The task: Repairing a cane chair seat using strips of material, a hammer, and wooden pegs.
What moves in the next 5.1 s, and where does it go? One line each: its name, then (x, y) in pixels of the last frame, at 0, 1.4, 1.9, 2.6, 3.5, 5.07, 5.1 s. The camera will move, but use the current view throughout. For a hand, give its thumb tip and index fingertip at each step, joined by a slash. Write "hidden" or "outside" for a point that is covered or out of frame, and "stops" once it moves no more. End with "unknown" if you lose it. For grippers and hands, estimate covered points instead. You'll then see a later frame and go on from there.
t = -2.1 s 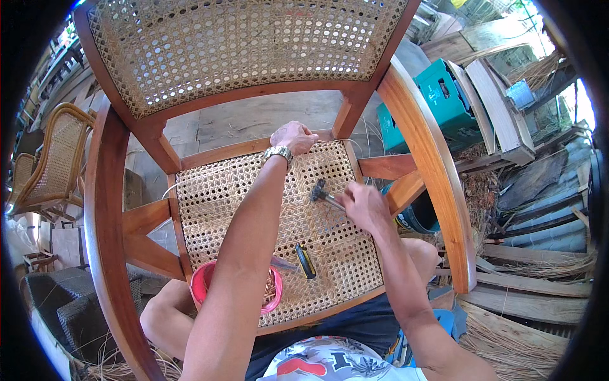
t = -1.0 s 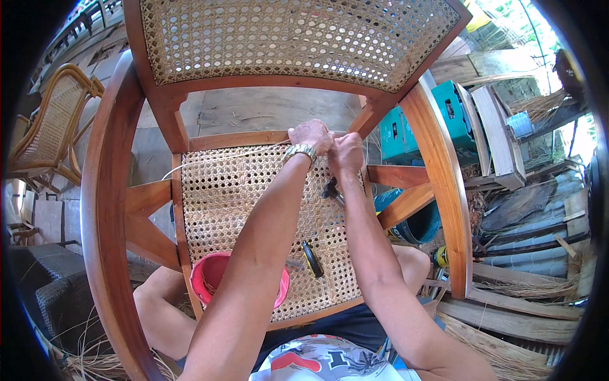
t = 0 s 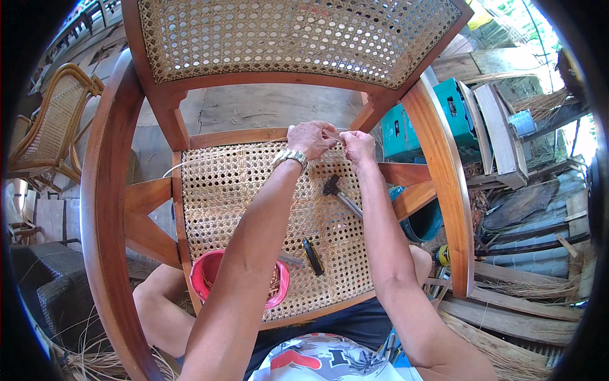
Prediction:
small metal hammer: (349, 204) (349, 204) (349, 204) (349, 204) (349, 204) (364, 167) (366, 171)
left hand: (335, 145)/(330, 134) (334, 140)/(330, 138) (337, 133)/(332, 132) (334, 132)/(329, 132) (324, 140)/(321, 138) (319, 137)/(316, 139) (319, 137)/(316, 138)
right hand: (340, 134)/(341, 138) (343, 139)/(341, 136) (343, 139)/(335, 134) (340, 137)/(335, 134) (340, 139)/(337, 140) (356, 172)/(357, 171) (352, 174)/(353, 177)

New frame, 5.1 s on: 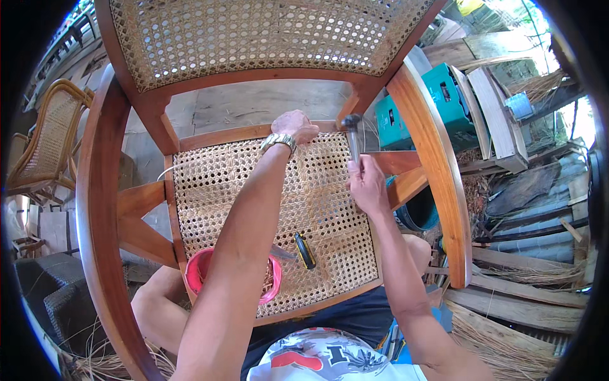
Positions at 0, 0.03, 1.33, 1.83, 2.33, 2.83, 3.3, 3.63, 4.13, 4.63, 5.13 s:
left hand: (311, 131)/(308, 132) (311, 130)/(308, 132) (316, 124)/(307, 131) (318, 124)/(308, 131) stops
right hand: (348, 163)/(350, 162) (345, 166)/(347, 168) (352, 150)/(352, 136) (356, 149)/(357, 137) (351, 152)/(350, 139) (355, 152)/(356, 138) (357, 151)/(358, 140) (351, 153)/(351, 140) (355, 153)/(356, 141) (354, 151)/(354, 142) (351, 152)/(351, 139)

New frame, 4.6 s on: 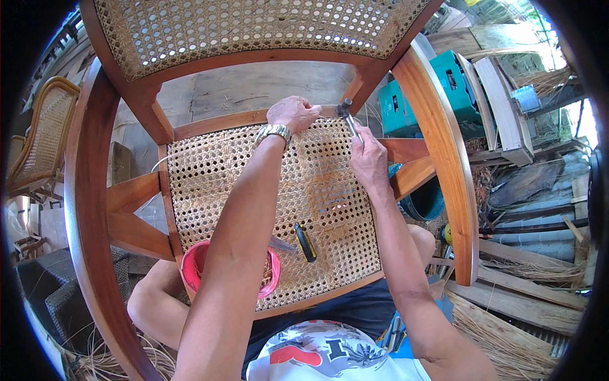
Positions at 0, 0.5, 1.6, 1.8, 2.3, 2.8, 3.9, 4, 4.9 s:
small metal hammer: (357, 135) (355, 137) (342, 207) (340, 209) (356, 198) (361, 205) stops
pink plastic tub of pegs: (231, 270) (231, 270) (231, 270) (231, 270) (231, 270) (229, 276) (222, 257) (218, 249) (288, 255)
black and yellow screwdriver: (304, 242) (304, 242) (304, 242) (304, 242) (304, 242) (304, 242) (304, 242) (305, 246) (321, 307)
long thin cane strip: (241, 130) (242, 130) (229, 126) (221, 130) (242, 114) stops
left hand: (320, 109)/(309, 116) (324, 108)/(311, 116) (307, 114)/(299, 105) (298, 115)/(285, 106) (194, 234)/(192, 225) (196, 278)/(183, 266) (180, 269)/(176, 258) (177, 266)/(173, 255) (245, 258)/(239, 245)
right hand: (357, 136)/(356, 126) (354, 137)/(354, 124) (347, 213)/(353, 206) (347, 216)/(351, 206) (362, 207)/(368, 193) (254, 254)/(255, 250) (291, 273)/(292, 244) (296, 266)/(297, 242) (327, 313)/(328, 303)

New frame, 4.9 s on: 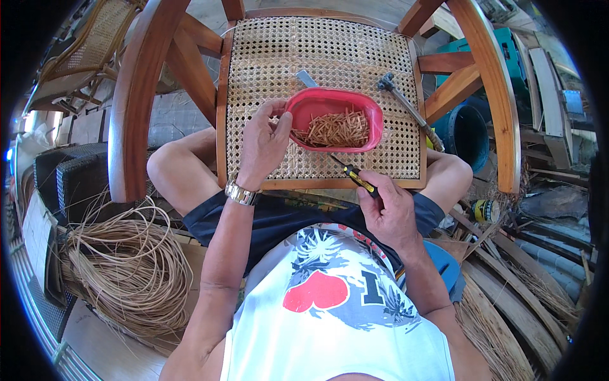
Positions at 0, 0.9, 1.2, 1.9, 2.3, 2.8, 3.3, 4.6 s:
black and yellow screwdriver: (356, 176) (333, 173) stops
left hand: (288, 115)/(285, 106) (256, 115)/(254, 113) (261, 118)/(259, 113) (326, 129)/(323, 115) (340, 126)/(338, 112) (342, 138)/(350, 111) (343, 143)/(348, 114) (333, 99)/(341, 87)
right hand: (360, 193)/(364, 174) (336, 127)/(333, 110) (339, 130)/(338, 122) (347, 124)/(343, 122) (343, 122)/(339, 123) (349, 125)/(342, 122) (355, 126)/(347, 121) (350, 90)/(342, 93)

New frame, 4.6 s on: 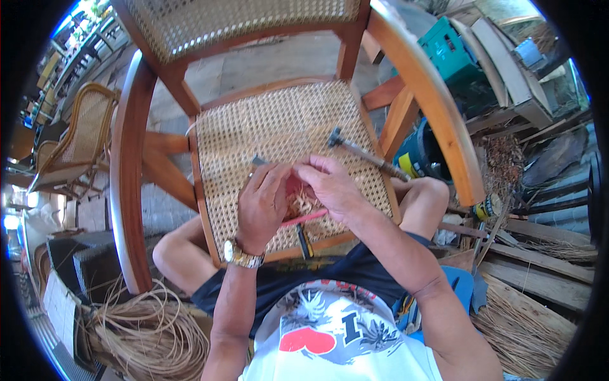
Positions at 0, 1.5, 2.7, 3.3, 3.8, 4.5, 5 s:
long thin cane strip: (257, 91) (257, 91) (247, 102) (246, 108) stops
left hand: (283, 179)/(286, 166) (316, 87)/(309, 87) (326, 77)/(326, 83) (320, 82)/(317, 85) (318, 84)/(314, 85) (314, 88)/(310, 92) (316, 91)/(307, 96)
right hand: (296, 164)/(291, 169) (335, 82)/(335, 80) (332, 83)/(330, 84) (333, 84)/(330, 84) (333, 84)/(332, 84) (331, 85)/(332, 84) (337, 95)/(337, 79)

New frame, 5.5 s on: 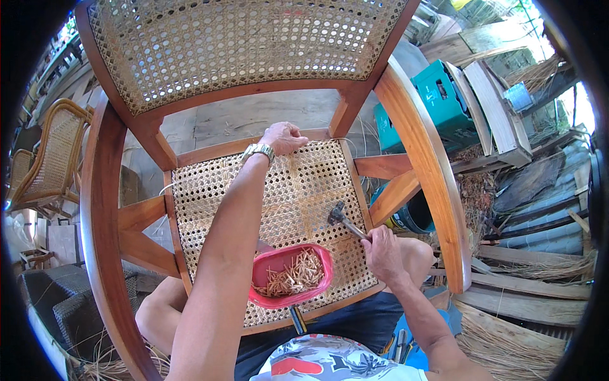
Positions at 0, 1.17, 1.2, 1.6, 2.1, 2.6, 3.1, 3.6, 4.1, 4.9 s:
small metal hammer: (360, 233) (337, 159) (338, 158) (348, 158) (340, 161) (333, 155) (331, 157) (340, 152) (335, 157) (339, 155)
left hand: (305, 141)/(293, 144) (304, 146)/(291, 148) (304, 147)/(292, 149) (303, 141)/(293, 143) (303, 138)/(297, 144) (299, 138)/(292, 143) (306, 136)/(294, 142) (305, 143)/(291, 145) (301, 141)/(297, 141) (304, 132)/(294, 128)
right hand: (363, 243)/(370, 236) (343, 172)/(340, 155) (343, 171)/(341, 155) (348, 165)/(350, 160) (341, 168)/(343, 150) (336, 166)/(336, 148) (334, 167)/(333, 154) (343, 159)/(344, 144) (340, 165)/(339, 151) (342, 161)/(342, 153)

